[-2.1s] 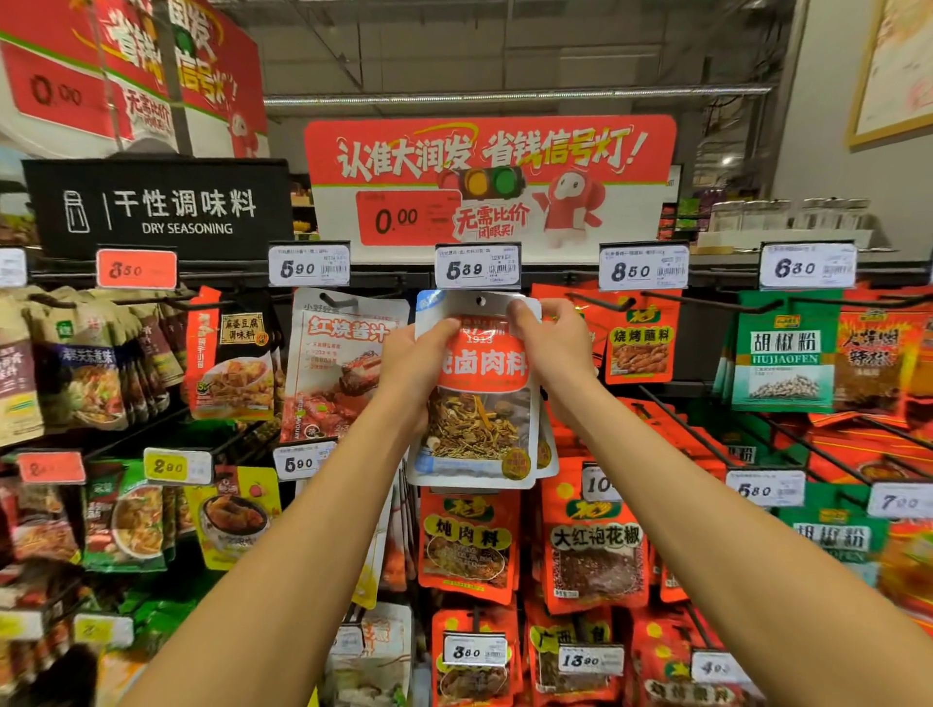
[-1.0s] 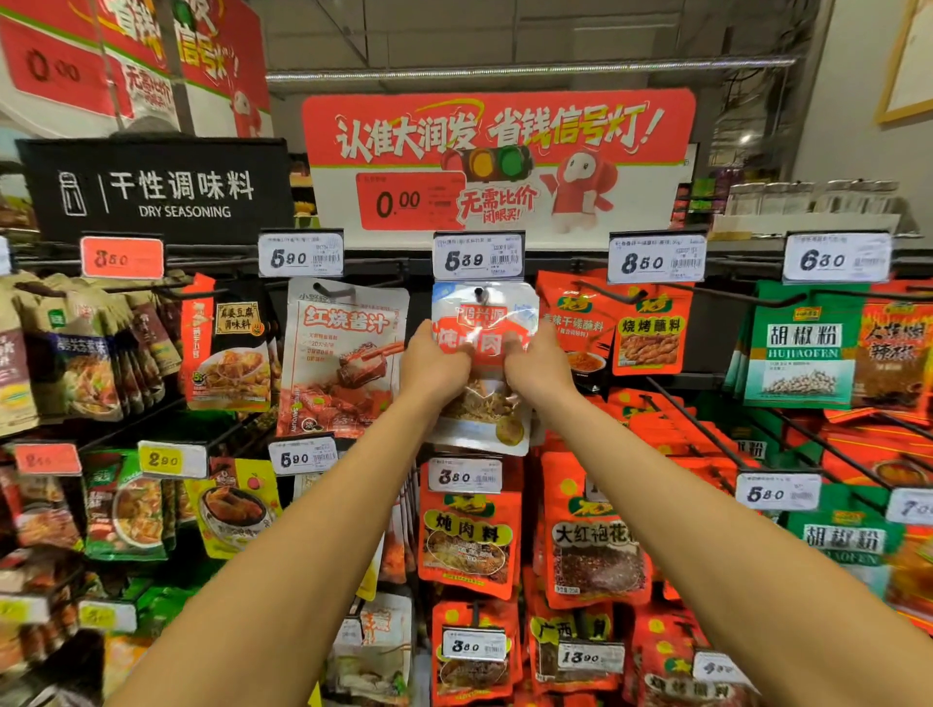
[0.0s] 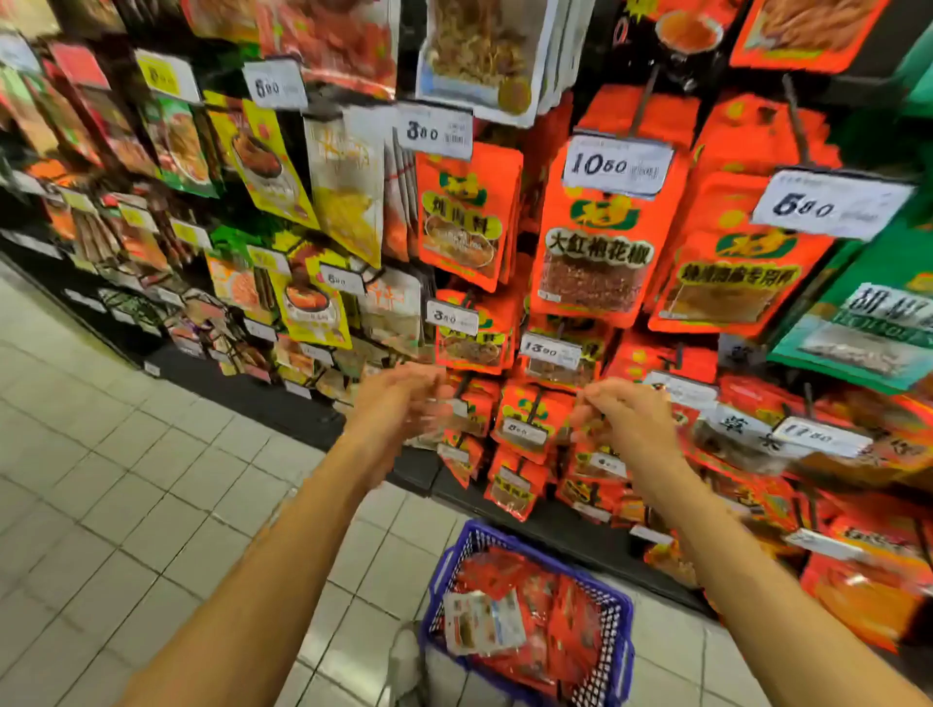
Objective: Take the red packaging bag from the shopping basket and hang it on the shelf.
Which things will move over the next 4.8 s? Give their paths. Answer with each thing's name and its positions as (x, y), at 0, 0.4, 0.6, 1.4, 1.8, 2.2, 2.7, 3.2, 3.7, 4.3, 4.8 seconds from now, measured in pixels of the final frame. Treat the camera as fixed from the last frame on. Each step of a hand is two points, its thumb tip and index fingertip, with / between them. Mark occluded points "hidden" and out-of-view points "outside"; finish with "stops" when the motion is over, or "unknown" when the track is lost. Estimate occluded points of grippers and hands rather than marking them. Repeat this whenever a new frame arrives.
white seasoning bag: (484, 622) (484, 622) (484, 622) (489, 628) (504, 655) (489, 647) (471, 606) (439, 579) (453, 540) (432, 381) (464, 88)
red seasoning bag: hidden hidden hidden (497, 571) (497, 571) (497, 571) (497, 571) (494, 574) (491, 552) (518, 402) (672, 87)
left hand: (430, 379)/(446, 380) (448, 576)/(458, 570) (449, 612)/(454, 614) (476, 651)/(480, 619) (474, 651)/(478, 648) (469, 629)/(470, 630) (457, 619)/(456, 613) (442, 587)/(439, 574) (462, 540)/(467, 539) (476, 410)/(473, 381) (472, 36)/(485, 12)
right hand: (590, 401)/(578, 408) (536, 589)/(529, 596) (522, 630)/(515, 637) (535, 637)/(531, 642) (524, 629)/(515, 625) (488, 666)/(490, 657) (490, 618)/(486, 614) (511, 581)/(509, 577) (504, 521)/(513, 530) (555, 374)/(544, 367) outside

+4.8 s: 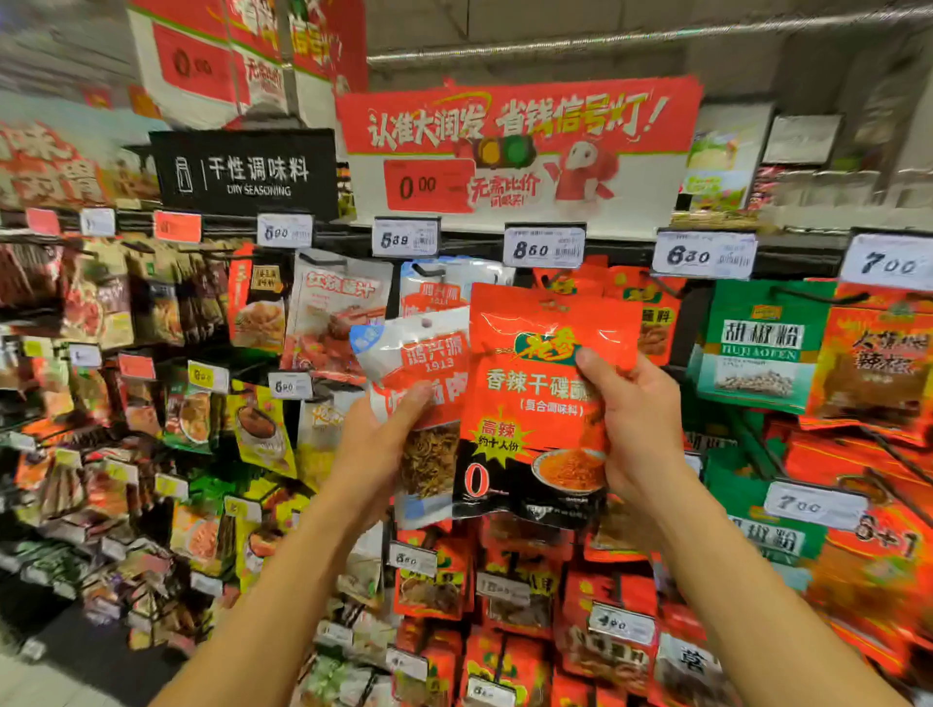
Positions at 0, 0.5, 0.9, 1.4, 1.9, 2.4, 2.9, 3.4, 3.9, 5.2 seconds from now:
white seasoning bag: (423, 413) (407, 368) (417, 352) (438, 365) (434, 340) (437, 342) (442, 336) (443, 331) (438, 313) (438, 313)
red seasoning bag: (542, 405) (545, 366) (549, 361) (558, 342) (552, 329) stops
left hand: (428, 389)/(434, 375) (390, 313)/(395, 318) (385, 292)/(399, 303) (397, 285)/(412, 297) (392, 265)/(400, 277) (404, 266)/(409, 281) (405, 276)/(399, 281) (409, 359)/(391, 336) (404, 406)/(419, 416) outside
right hand: (572, 359)/(574, 355) (574, 299)/(574, 329) (575, 298)/(570, 320) (579, 290)/(575, 313) (513, 303)/(515, 308) (466, 277)/(470, 300) (477, 290)/(485, 300) (467, 344)/(475, 365) (545, 430)/(541, 441) outside

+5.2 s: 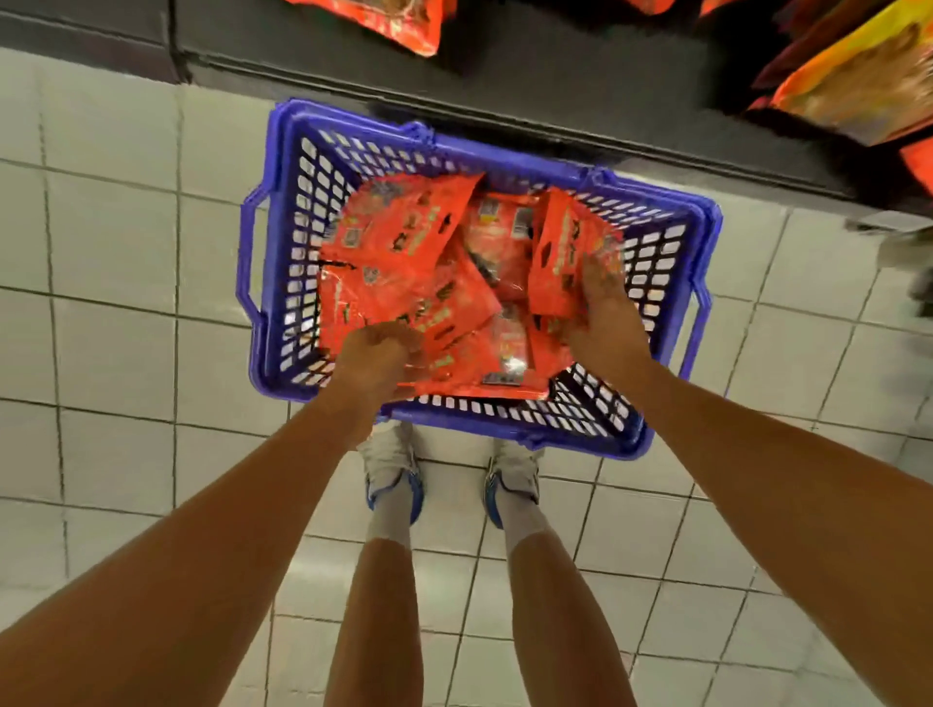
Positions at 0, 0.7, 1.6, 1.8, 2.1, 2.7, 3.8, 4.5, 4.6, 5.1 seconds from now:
red seasoning bag: (571, 255) (566, 278) hidden hidden hidden hidden hidden hidden hidden hidden
red seasoning bag: (430, 313) (474, 344) hidden hidden hidden hidden hidden hidden hidden hidden
left hand: (411, 348)/(424, 346) (469, 339)/(466, 319) unknown
right hand: (552, 320)/(583, 263) (561, 300)/(571, 271) unknown

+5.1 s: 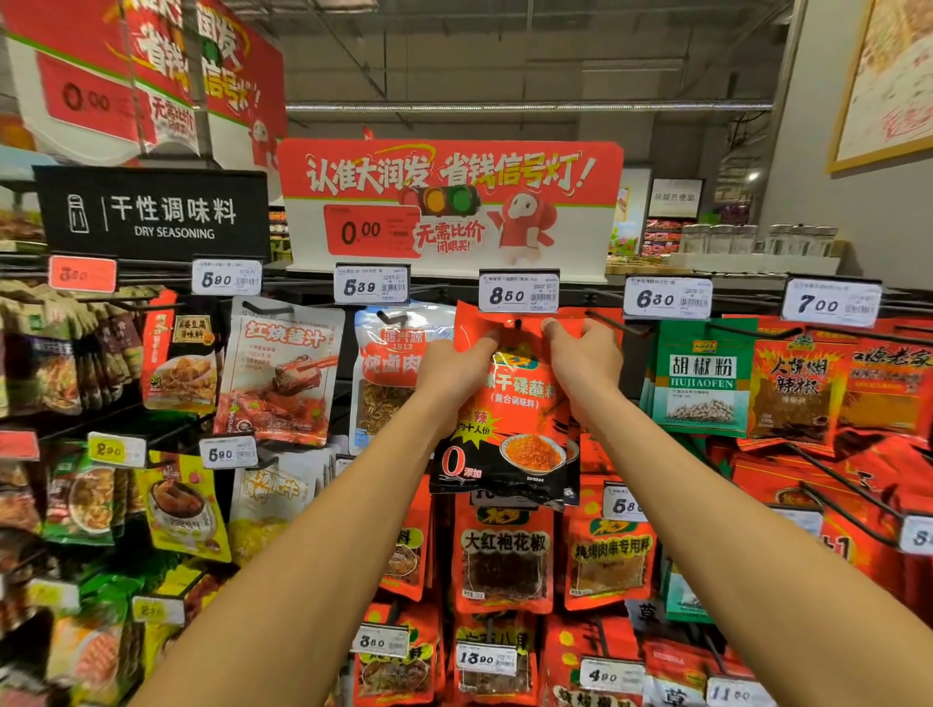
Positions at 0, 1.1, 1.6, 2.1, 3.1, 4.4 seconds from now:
red seasoning bag: (513, 404) (526, 378) stops
left hand: (493, 336)/(489, 354) (472, 446)/(488, 449) outside outside outside outside
right hand: (552, 313)/(556, 330) (646, 454)/(631, 458) outside outside outside outside

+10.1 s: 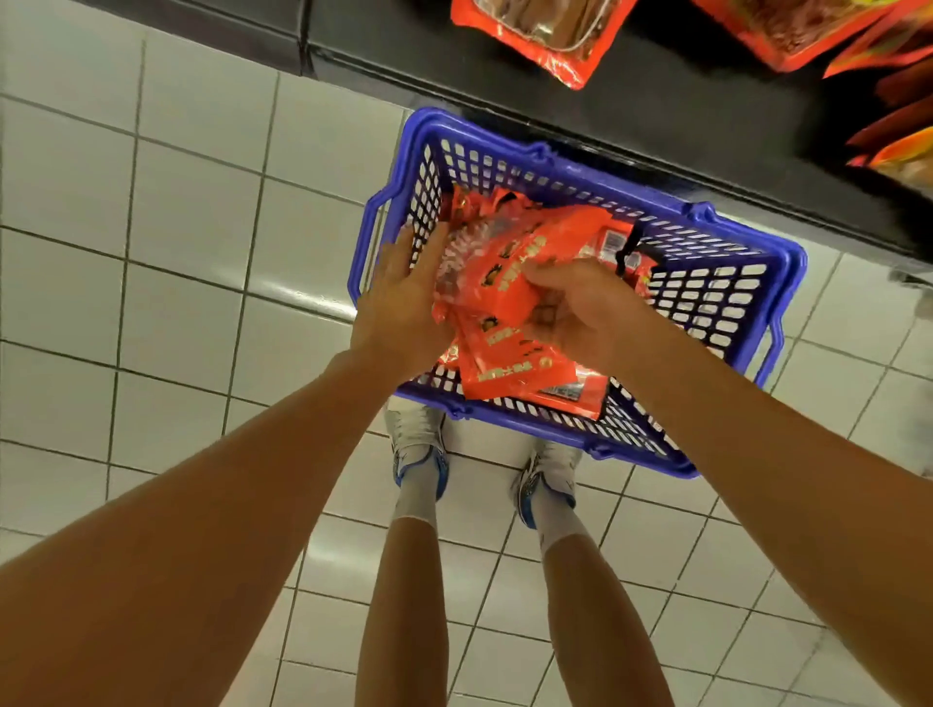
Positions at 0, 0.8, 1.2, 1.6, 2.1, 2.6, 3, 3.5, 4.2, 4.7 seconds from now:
red seasoning bag: (510, 262) (409, 280) (355, 251) (220, 62) hidden hidden hidden hidden hidden hidden
red seasoning bag: hidden (500, 278) (496, 249) (706, 46) hidden hidden hidden hidden hidden hidden
left hand: (469, 317)/(436, 233) (418, 320)/(419, 311) (384, 298)/(377, 283) (553, 211)/(488, 59) unknown
right hand: (515, 272)/(512, 277) (555, 312)/(521, 267) (571, 210)/(570, 242) outside unknown

